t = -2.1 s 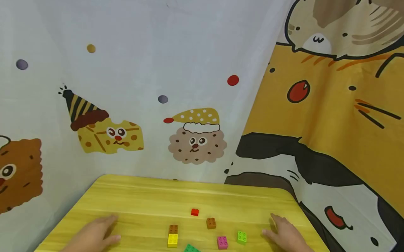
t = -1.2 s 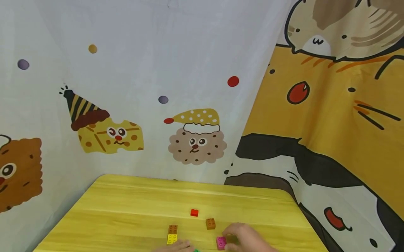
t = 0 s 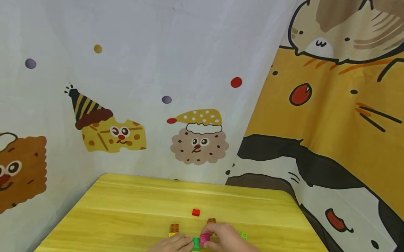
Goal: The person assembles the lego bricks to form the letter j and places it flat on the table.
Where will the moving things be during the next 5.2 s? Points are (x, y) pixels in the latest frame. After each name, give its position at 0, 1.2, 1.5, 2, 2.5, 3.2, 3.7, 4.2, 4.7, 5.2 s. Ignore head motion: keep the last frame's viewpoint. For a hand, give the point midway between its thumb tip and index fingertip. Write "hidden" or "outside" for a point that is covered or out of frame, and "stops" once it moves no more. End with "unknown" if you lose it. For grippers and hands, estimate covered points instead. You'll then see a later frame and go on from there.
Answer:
long green brick: (196, 244) (195, 243) (195, 236) (192, 233) (189, 232) stops
yellow square brick: (173, 235) (173, 235) (174, 236) (175, 237) (176, 239) (176, 232) (179, 228) stops
pink square brick: (205, 239) (202, 236) (200, 230) (200, 227) (202, 223) (201, 224) (198, 226) stops
brown square brick: (174, 228) (174, 228) (174, 228) (175, 228) (176, 227) (180, 219) stops
left hand: outside outside (191, 251) (188, 244) (178, 245) (180, 237) (184, 232) stops
right hand: (202, 244) (199, 241) (197, 235) (196, 231) (199, 227) (198, 227) (194, 231) stops

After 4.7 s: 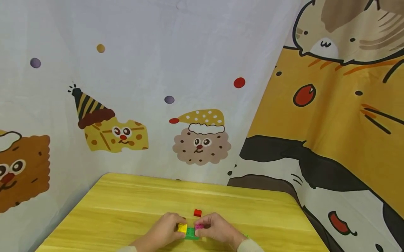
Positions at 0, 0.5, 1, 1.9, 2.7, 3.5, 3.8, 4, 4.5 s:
right hand: (195, 231) (194, 231) (194, 231) (194, 231) (195, 236) (198, 235) (199, 232) (202, 230) (211, 222)

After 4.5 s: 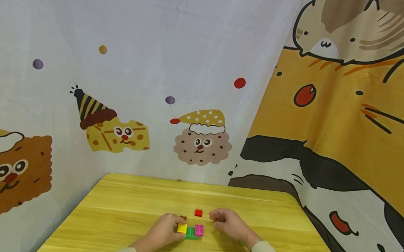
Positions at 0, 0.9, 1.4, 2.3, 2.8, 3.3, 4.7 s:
brown square brick: (217, 220) (217, 219) (217, 219) (217, 219) (208, 218) (200, 223) (199, 226)
right hand: (212, 222) (218, 220) (217, 221) (217, 221) (208, 221) (201, 225) (198, 223)

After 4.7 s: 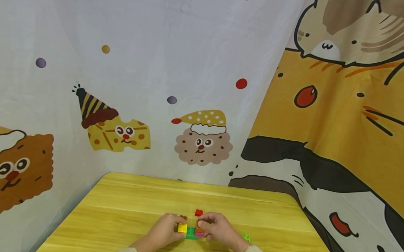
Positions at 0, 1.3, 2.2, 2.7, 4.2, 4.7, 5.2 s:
brown square brick: (199, 226) (199, 227) (199, 227) (200, 227) (200, 227) (200, 227) (213, 243)
lime green square brick: (246, 237) (246, 237) (246, 237) hidden (234, 232) (205, 219) (202, 223)
right hand: (199, 223) (199, 225) (199, 224) (209, 216) (233, 234) (204, 222) (201, 224)

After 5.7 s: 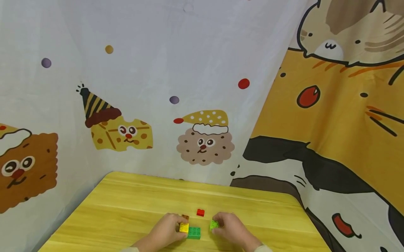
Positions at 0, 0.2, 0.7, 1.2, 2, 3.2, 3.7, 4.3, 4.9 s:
brown square brick: hidden hidden hidden (211, 249) (200, 226) (202, 226) (201, 228) stops
lime green square brick: (214, 225) (215, 229) (216, 228) (216, 228) hidden hidden (216, 230) (203, 221) (203, 222)
right hand: (213, 228) (214, 232) (213, 231) outside (197, 230) (199, 226) (216, 235) (205, 223) (203, 227)

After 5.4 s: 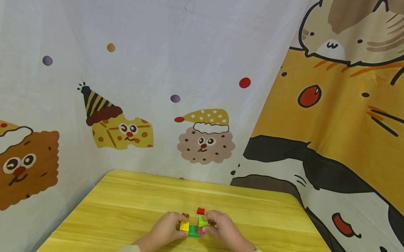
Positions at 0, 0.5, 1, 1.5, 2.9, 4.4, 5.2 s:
brown square brick: (186, 216) (186, 216) (186, 216) (186, 216) (200, 216) stops
left hand: (189, 231) (189, 231) (189, 231) (189, 224) (203, 219) (201, 222) (188, 232)
right hand: (204, 228) (204, 219) (203, 219) (202, 220) (209, 215) stops

